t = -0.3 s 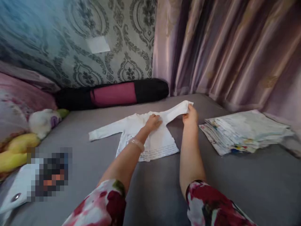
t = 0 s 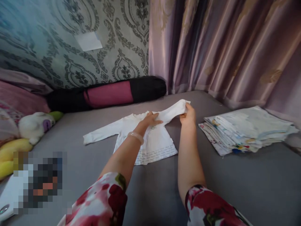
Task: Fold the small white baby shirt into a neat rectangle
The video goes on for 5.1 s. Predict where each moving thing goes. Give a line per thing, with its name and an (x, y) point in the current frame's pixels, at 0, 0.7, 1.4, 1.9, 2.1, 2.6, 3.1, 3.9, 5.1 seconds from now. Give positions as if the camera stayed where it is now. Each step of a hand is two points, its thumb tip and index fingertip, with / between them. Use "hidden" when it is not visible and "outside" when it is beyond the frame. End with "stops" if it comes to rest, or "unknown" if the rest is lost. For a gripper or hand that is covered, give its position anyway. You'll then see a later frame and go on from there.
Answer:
left hand: (162, 122)/(159, 115) (162, 124)/(159, 114) (137, 126)/(133, 116) (138, 125)/(138, 119) (137, 125)/(138, 119) (136, 126)/(138, 119) (135, 128)/(137, 119) (133, 126)/(134, 121) (96, 131)/(93, 132)
right hand: (185, 103)/(186, 103) (163, 101)/(164, 103) (139, 113)/(139, 117) (140, 118)/(139, 121) (143, 121)/(143, 118) (148, 120)/(154, 114) (154, 118)/(158, 113) (146, 118)/(150, 112) (126, 123)/(130, 117)

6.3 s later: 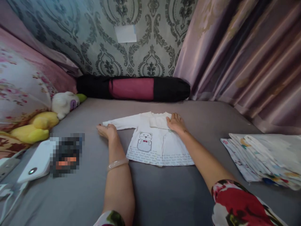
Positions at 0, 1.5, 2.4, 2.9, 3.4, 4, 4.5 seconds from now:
left hand: (109, 127)/(101, 123) (153, 108)/(151, 109) (141, 124)/(143, 117) (155, 119)/(155, 115) (155, 121)/(153, 117) (153, 121)/(149, 117) (149, 121)/(147, 117)
right hand: (168, 117)/(173, 114) (164, 115)/(161, 116) (170, 124)/(169, 113) (157, 123)/(157, 118) (157, 124)/(157, 118) (159, 123)/(161, 117) (162, 122)/(164, 117)

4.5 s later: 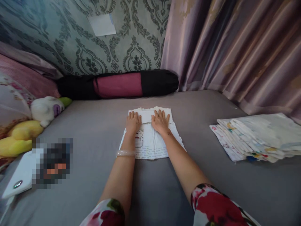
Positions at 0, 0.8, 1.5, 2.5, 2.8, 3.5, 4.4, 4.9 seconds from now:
small white baby shirt: (150, 134) (151, 130) (150, 133) (150, 121) (150, 116) stops
left hand: (140, 116)/(138, 113) (129, 127)/(127, 127) (129, 141)/(123, 134) (124, 129)/(128, 120) (127, 118)/(130, 111) (129, 114)/(128, 114) (147, 115)/(147, 111) (148, 114)/(146, 109)
right hand: (153, 116)/(155, 111) (172, 127)/(172, 126) (176, 137)/(175, 131) (173, 121)/(170, 116) (172, 111)/(169, 105) (171, 111)/(172, 108) (149, 117)/(147, 111) (151, 115)/(150, 109)

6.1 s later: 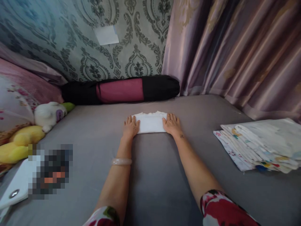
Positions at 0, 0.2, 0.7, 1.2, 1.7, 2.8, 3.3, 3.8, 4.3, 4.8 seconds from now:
left hand: (139, 121)/(134, 116) (139, 121)/(134, 117) (138, 118)/(134, 115) (139, 120)/(134, 116) (143, 121)/(138, 117) (138, 116)/(139, 112) (128, 116)/(130, 112) (121, 117)/(122, 114) stops
right hand: (164, 118)/(168, 113) (164, 118)/(168, 114) (163, 117)/(168, 113) (163, 116)/(166, 112) (158, 119)/(161, 115) (143, 120)/(146, 115) (140, 120)/(142, 114) (136, 121)/(138, 115) (131, 122)/(134, 116) (123, 126)/(125, 119)

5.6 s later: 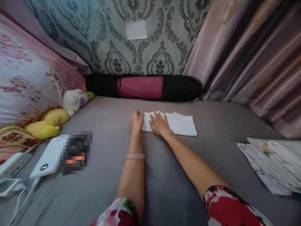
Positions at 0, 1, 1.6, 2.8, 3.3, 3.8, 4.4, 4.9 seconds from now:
small white baby shirt: (169, 124) (168, 123) (166, 124) (169, 123) (168, 124) (168, 123) (172, 121) (178, 144)
left hand: (139, 114)/(140, 111) (142, 114)/(142, 111) (144, 114)/(144, 111) (156, 118)/(158, 116) (153, 117)/(154, 113) (153, 116)/(155, 113) (153, 114)/(154, 111) (150, 142)/(154, 139)
right hand: (150, 121)/(151, 115) (171, 120)/(174, 115) (180, 120)/(183, 116) (186, 119)/(187, 119) unknown

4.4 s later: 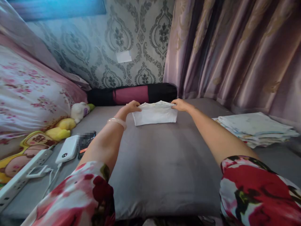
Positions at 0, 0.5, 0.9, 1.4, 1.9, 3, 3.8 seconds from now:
small white baby shirt: (155, 114) (158, 126) (157, 136) stops
left hand: (141, 110)/(141, 109) (139, 127)/(142, 126) (134, 145)/(144, 143) (153, 132)/(153, 126) (157, 134)/(155, 127) (152, 133)/(147, 127) (148, 131)/(143, 127)
right hand: (172, 108)/(170, 106) (179, 125)/(174, 124) (183, 142)/(174, 141) (161, 131)/(159, 124) (159, 135)/(156, 127) (162, 132)/(163, 126) (167, 130)/(169, 124)

